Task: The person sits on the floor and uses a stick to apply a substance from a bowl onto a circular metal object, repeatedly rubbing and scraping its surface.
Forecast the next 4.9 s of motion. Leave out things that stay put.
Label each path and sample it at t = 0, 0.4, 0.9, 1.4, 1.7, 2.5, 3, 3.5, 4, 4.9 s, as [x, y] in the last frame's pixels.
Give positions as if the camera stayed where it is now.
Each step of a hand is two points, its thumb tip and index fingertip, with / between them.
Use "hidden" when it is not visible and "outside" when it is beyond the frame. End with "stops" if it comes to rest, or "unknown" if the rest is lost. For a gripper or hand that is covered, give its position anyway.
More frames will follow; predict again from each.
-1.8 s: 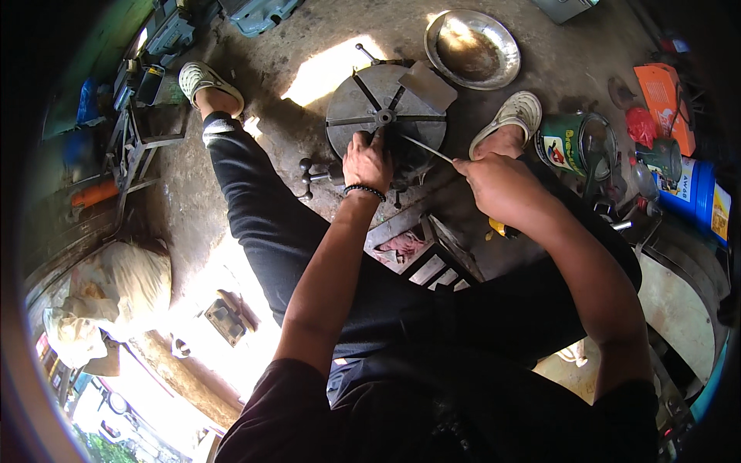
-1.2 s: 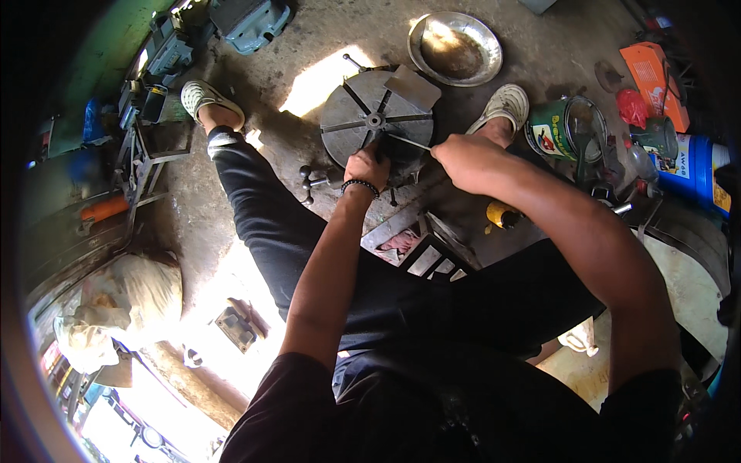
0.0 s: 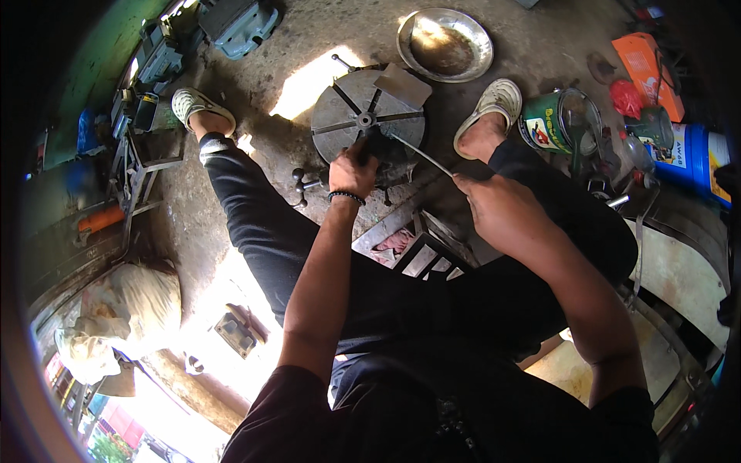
thin metal rod: [426, 157] [405, 147] [402, 143] [424, 171] [445, 212] [420, 164] [411, 159] [404, 149] [410, 151] [422, 161]
dark cleaning rag: [376, 144] [370, 143] [379, 145] [393, 159] [406, 189] [369, 142] [362, 149] [367, 139] [364, 142] [371, 139]
left hand: [375, 158]/[366, 139] [368, 153]/[362, 133] [379, 148]/[374, 134] [400, 173]/[392, 165] [411, 194]/[404, 182] [352, 150]/[353, 135] [366, 160]/[346, 158] [371, 150]/[352, 147] [366, 162]/[349, 157] [364, 157]/[346, 155]
right hand: [481, 200]/[460, 180] [453, 177]/[437, 165] [443, 164]/[439, 164] [460, 196]/[460, 196] [484, 230]/[470, 223] [463, 199]/[454, 184] [453, 197]/[443, 179] [442, 176]/[426, 165] [437, 171]/[438, 168] [473, 209]/[457, 185]

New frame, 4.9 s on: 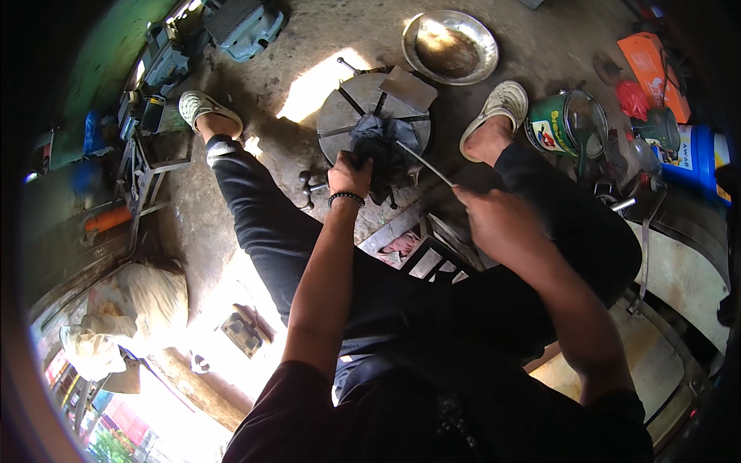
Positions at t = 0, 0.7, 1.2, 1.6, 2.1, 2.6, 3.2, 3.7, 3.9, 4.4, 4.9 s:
thin metal rod: [427, 166] [401, 160] [413, 185] [435, 208] [408, 177] [393, 159] [405, 191] [426, 202] [411, 185] [388, 163] [395, 167]
dark cleaning rag: [377, 142] [375, 138] [392, 162] [406, 181] [375, 154] [370, 150] [389, 176] [386, 170] [371, 152] [370, 147] [378, 156]
left hand: [371, 160]/[353, 158] [384, 156]/[366, 151] [393, 184]/[394, 172] [402, 190]/[410, 177] [369, 170]/[356, 164] [374, 166]/[360, 158] [384, 193]/[379, 184] [381, 184]/[379, 169] [366, 165]/[353, 154] [375, 161]/[364, 151] [382, 179]/[376, 167]
right hand: [478, 213]/[461, 189] [424, 192]/[425, 189] [444, 213]/[447, 211] [463, 243]/[453, 226] [444, 224]/[437, 202] [421, 197]/[421, 191] [424, 229]/[424, 227] [459, 248]/[453, 231] [452, 237]/[442, 215] [408, 196]/[409, 197] [410, 210]/[412, 210]

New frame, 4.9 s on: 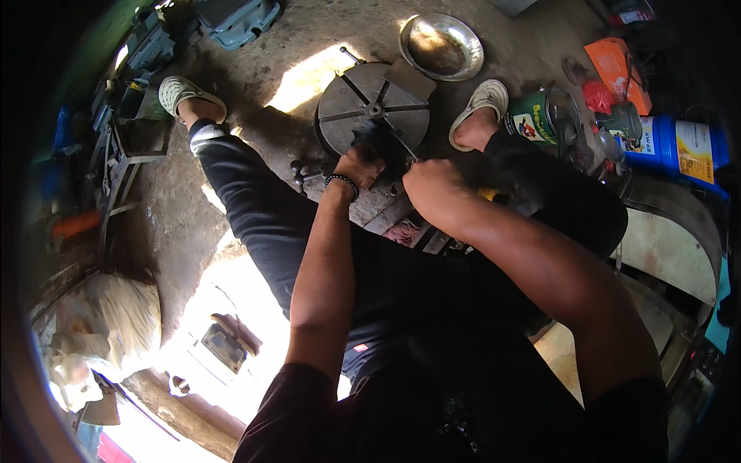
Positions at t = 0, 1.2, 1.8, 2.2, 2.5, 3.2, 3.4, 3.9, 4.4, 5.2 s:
thin metal rod: [406, 147] [414, 143] [463, 178] [417, 139] [412, 141] [455, 167] [427, 140] [416, 141] [457, 200] [476, 138]
dark cleaning rag: [377, 142] [374, 136] [408, 181] [377, 132] [374, 135] [402, 154] [378, 131] [376, 125] [412, 190] [395, 203]
left hand: [382, 164]/[373, 154] [371, 154]/[361, 143] [401, 190]/[401, 178] [368, 149]/[355, 140] [368, 149]/[354, 140] [396, 164]/[395, 152] [372, 147]/[359, 136] [374, 150]/[361, 140] [409, 191]/[407, 182] [394, 211]/[389, 213]
right hand: [423, 188]/[422, 189] [442, 168]/[437, 169] [497, 215]/[486, 204] [459, 176]/[444, 164] [448, 169]/[444, 171] [489, 204]/[476, 189] [466, 179]/[451, 165] [452, 168]/[439, 163] [489, 222]/[476, 214] [501, 169]/[494, 155]

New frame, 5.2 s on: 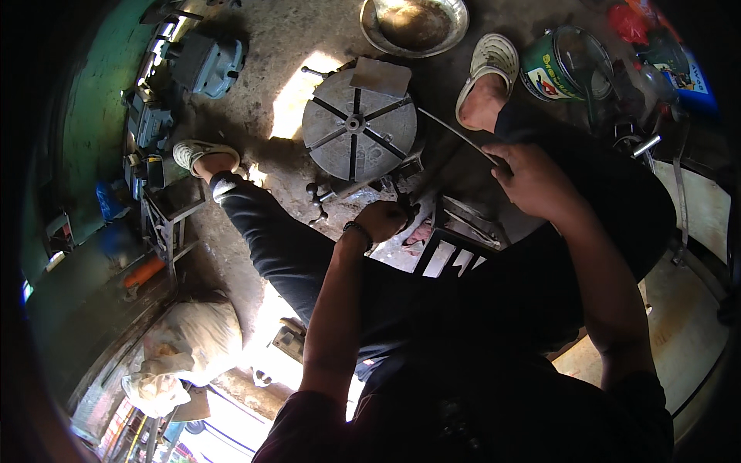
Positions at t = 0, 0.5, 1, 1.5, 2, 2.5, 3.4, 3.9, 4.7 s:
thin metal rod: [459, 133] [454, 121] [445, 115] [417, 101] [383, 111] [380, 123] [368, 99] [396, 95] [563, 59]
dark cleaning rag: [406, 211] [399, 189] [408, 190] [422, 201] [367, 212] [332, 212] [385, 180] [366, 150] [571, 81]
round slotted metal rotary table: [355, 123] [355, 123] [358, 124] [360, 124] [341, 134] [333, 137] [312, 139] stops
flat rectangular metal sheet: [381, 76] [381, 76] [381, 76] [381, 76] [381, 76] [381, 76] [381, 76] [350, 117] hidden
left hand: [405, 221]/[404, 220] [411, 196]/[388, 206] [405, 181]/[408, 196] [405, 178]/[418, 183] [358, 198]/[360, 202] [331, 203]/[325, 207] [373, 161]/[367, 163] [370, 134]/[350, 141] [586, 63]/[552, 55]
right hand: [497, 167]/[488, 148] [489, 159]/[480, 136] [483, 153]/[472, 131] [460, 139]/[452, 116] [427, 149]/[419, 126] [421, 151]/[413, 130] [410, 136]/[414, 121] [435, 136]/[434, 110] [564, 91]/[554, 62]

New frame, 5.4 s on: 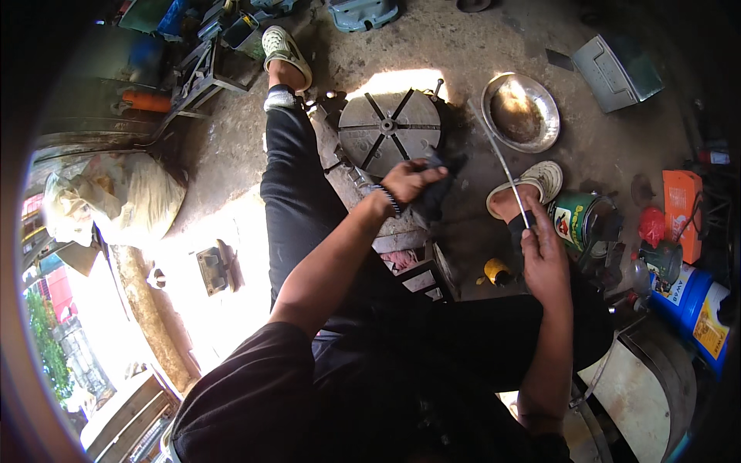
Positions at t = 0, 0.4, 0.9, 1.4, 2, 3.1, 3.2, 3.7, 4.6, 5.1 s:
thin metal rod: [505, 166] [452, 184] [406, 159] [383, 159] [426, 198] [398, 163] [397, 161] [417, 200] [409, 174] [403, 163]
dark cleaning rag: [434, 185] [393, 151] [394, 155] [379, 151] [411, 188] [382, 145] [383, 143] [404, 178] [384, 162] [381, 151]
left hand: [446, 169]/[436, 168] [381, 165]/[370, 165] [386, 163]/[375, 161] [392, 169]/[388, 164] [400, 207]/[400, 204] [387, 153]/[373, 143] [388, 153]/[374, 141] [407, 195]/[407, 182] [370, 147]/[369, 147] [378, 146]/[370, 140]
right hand: [529, 229]/[531, 197] [486, 230]/[480, 206] [436, 191]/[429, 178] [431, 192]/[422, 182] [455, 235]/[448, 217] [419, 194]/[414, 186] [416, 190]/[413, 187] [445, 234]/[438, 221] [438, 215]/[431, 198] [427, 198]/[419, 182]

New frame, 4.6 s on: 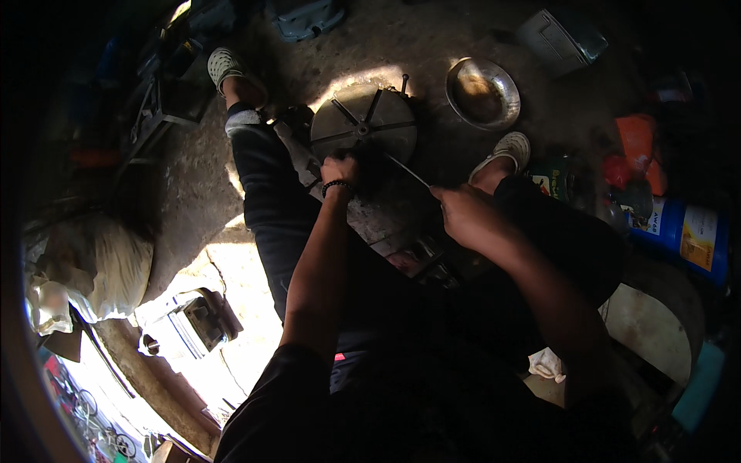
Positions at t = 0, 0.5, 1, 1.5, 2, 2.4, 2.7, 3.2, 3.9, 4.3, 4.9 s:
thin metal rod: [411, 172] [397, 163] [433, 203] [432, 187] [402, 170] [422, 194] [444, 201] [400, 171] [397, 163] [406, 155] [410, 145]
dark cleaning rag: [367, 166] [361, 156] [396, 198] [376, 169] [368, 158] [387, 197] [393, 196] [363, 156] [369, 154] [386, 147] [373, 140]
left hand: [351, 153]/[348, 153] [358, 151]/[346, 146] [384, 197]/[379, 197] [361, 160]/[353, 154] [359, 154]/[348, 147] [387, 198]/[381, 191] [398, 193]/[396, 185] [355, 150]/[350, 146] [371, 156]/[358, 145] [394, 159]/[391, 140] [391, 155]/[390, 143]
right hand: [449, 208]/[436, 193] [429, 194]/[416, 179] [459, 229]/[447, 215] [469, 230]/[459, 212] [430, 200]/[419, 187] [456, 231]/[449, 220] [481, 246]/[472, 227] [433, 205]/[419, 188] [429, 188]/[420, 182] [417, 157]/[412, 163] [419, 111]/[416, 143]

